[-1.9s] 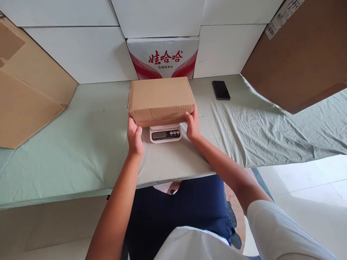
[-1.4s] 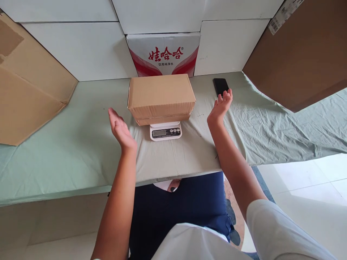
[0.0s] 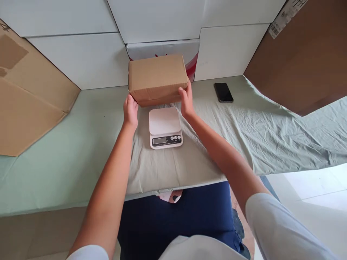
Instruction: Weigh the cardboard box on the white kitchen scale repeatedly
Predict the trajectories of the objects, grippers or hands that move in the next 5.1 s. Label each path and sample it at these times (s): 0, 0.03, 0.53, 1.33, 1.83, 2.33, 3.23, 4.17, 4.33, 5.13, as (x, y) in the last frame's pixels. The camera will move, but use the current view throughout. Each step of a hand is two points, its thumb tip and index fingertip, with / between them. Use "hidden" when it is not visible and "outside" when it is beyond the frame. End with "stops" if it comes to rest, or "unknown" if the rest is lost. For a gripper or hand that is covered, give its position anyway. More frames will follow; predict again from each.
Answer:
small brown cardboard box: (158, 79) (158, 79) (160, 88) (158, 78) (160, 103) (161, 106) (161, 105) (157, 83) (158, 78) (161, 87)
left hand: (127, 95)/(139, 89) (128, 94)/(139, 88) (125, 95)/(140, 89) (119, 89)/(139, 85) (118, 138)/(138, 115) (121, 136)/(139, 116) (111, 133)/(123, 113) (124, 107)/(135, 93) (130, 93)/(139, 87) (105, 95)/(115, 92)
right hand: (182, 86)/(182, 75) (181, 84)/(181, 73) (184, 86)/(186, 81) (181, 88)/(179, 75) (189, 120)/(187, 101) (189, 120)/(187, 102) (206, 113)/(210, 93) (184, 97)/(186, 81) (179, 87)/(182, 74) (200, 84)/(199, 78)

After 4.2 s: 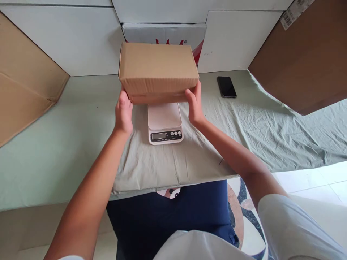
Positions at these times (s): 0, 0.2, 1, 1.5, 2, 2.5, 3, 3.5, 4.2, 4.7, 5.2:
small brown cardboard box: (158, 72) (159, 67) (161, 78) (161, 78) (161, 77) (162, 96) (163, 96) (163, 96) (163, 96) (161, 78) (162, 79)
left hand: (121, 98)/(133, 82) (127, 83)/(137, 76) (98, 83)/(110, 81) (131, 88)/(142, 83) (116, 108)/(137, 92) (121, 129)/(138, 107) (120, 128)/(138, 106) (106, 127)/(127, 103) (111, 126)/(127, 104) (117, 96)/(137, 84) (128, 87)/(144, 82)
right hand: (188, 90)/(191, 72) (183, 78)/(185, 64) (204, 77)/(202, 71) (183, 83)/(181, 76) (194, 96)/(192, 76) (193, 114)/(192, 94) (194, 111)/(190, 96) (201, 109)/(201, 91) (201, 108)/(197, 93) (192, 85)/(188, 70) (183, 82)/(181, 75)

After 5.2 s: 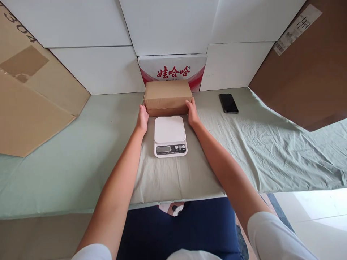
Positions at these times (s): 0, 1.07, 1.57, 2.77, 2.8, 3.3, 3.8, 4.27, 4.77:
small brown cardboard box: (168, 97) (166, 96) (168, 111) (170, 112) (170, 112) (170, 112) (170, 109) (164, 96) (166, 98)
left hand: (139, 105)/(152, 100) (136, 104)/(149, 98) (129, 141)/(144, 119) (110, 132)/(127, 117) (111, 132)/(128, 117) (123, 130)/(138, 117) (130, 128)/(146, 113) (133, 100)/(146, 95) (134, 100)/(146, 97)
right hand: (186, 101)/(185, 94) (187, 97)/(184, 90) (193, 127)/(192, 112) (220, 112)/(214, 106) (217, 113)/(212, 107) (210, 116)/(204, 109) (203, 114)/(191, 104) (186, 95)/(181, 89) (193, 94)/(183, 92)

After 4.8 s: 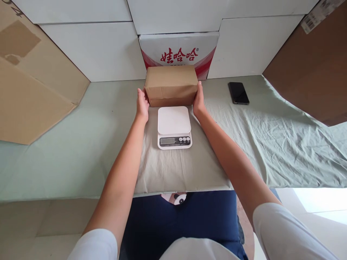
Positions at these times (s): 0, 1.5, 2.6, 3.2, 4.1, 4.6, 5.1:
small brown cardboard box: (171, 85) (176, 103) (176, 104) (176, 103) (175, 103) (173, 78) (171, 84)
left hand: (136, 87)/(149, 84) (133, 123)/(150, 108) (129, 122)/(143, 106) (124, 120)/(136, 104) (130, 124)/(145, 107) (134, 94)/(147, 84) (142, 90)/(151, 87)
right hand: (201, 81)/(189, 79) (203, 113)/(200, 99) (212, 110)/(210, 95) (213, 112)/(208, 100) (211, 111)/(205, 97) (206, 81)/(199, 70) (194, 84)/(191, 78)

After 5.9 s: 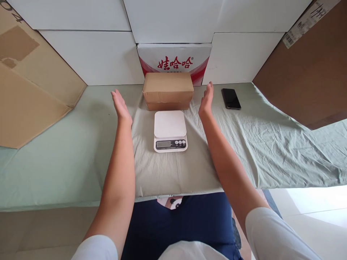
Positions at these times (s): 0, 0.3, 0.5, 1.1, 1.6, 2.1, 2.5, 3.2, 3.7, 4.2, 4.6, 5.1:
small brown cardboard box: (168, 90) (168, 90) (168, 91) (171, 101) (172, 109) (172, 109) (172, 109) (170, 98) (168, 91) stops
left hand: (112, 93)/(119, 86) (132, 93)/(143, 89) (139, 94)/(149, 92) (134, 128)/(146, 109) (134, 134)/(146, 115) (113, 129)/(122, 109) (120, 128)/(128, 109) (130, 114)/(142, 101) (141, 95)/(147, 91) (142, 94)/(148, 90) (142, 93)/(145, 89) (139, 93)/(147, 91)
right hand: (209, 84)/(208, 80) (193, 91)/(185, 87) (191, 91)/(185, 89) (203, 111)/(198, 97) (203, 118)/(197, 104) (226, 111)/(225, 96) (221, 110)/(216, 102) (198, 106)/(197, 92) (189, 89)/(187, 83) (188, 93)/(187, 86) (190, 93)/(189, 85) unknown

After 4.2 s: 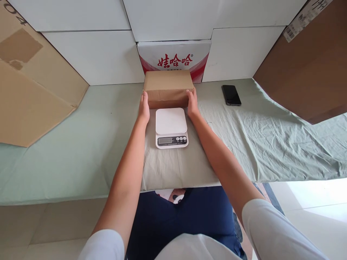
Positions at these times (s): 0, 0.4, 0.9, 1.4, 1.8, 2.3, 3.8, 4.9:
small brown cardboard box: (169, 89) (169, 88) (169, 89) (166, 82) (171, 104) stops
left hand: (144, 92)/(148, 88) (143, 91)/(146, 87) (140, 91)/(148, 88) (134, 93)/(142, 86) (134, 128)/(143, 110) (133, 127)/(143, 112) (121, 126)/(127, 108) (130, 126)/(137, 108)

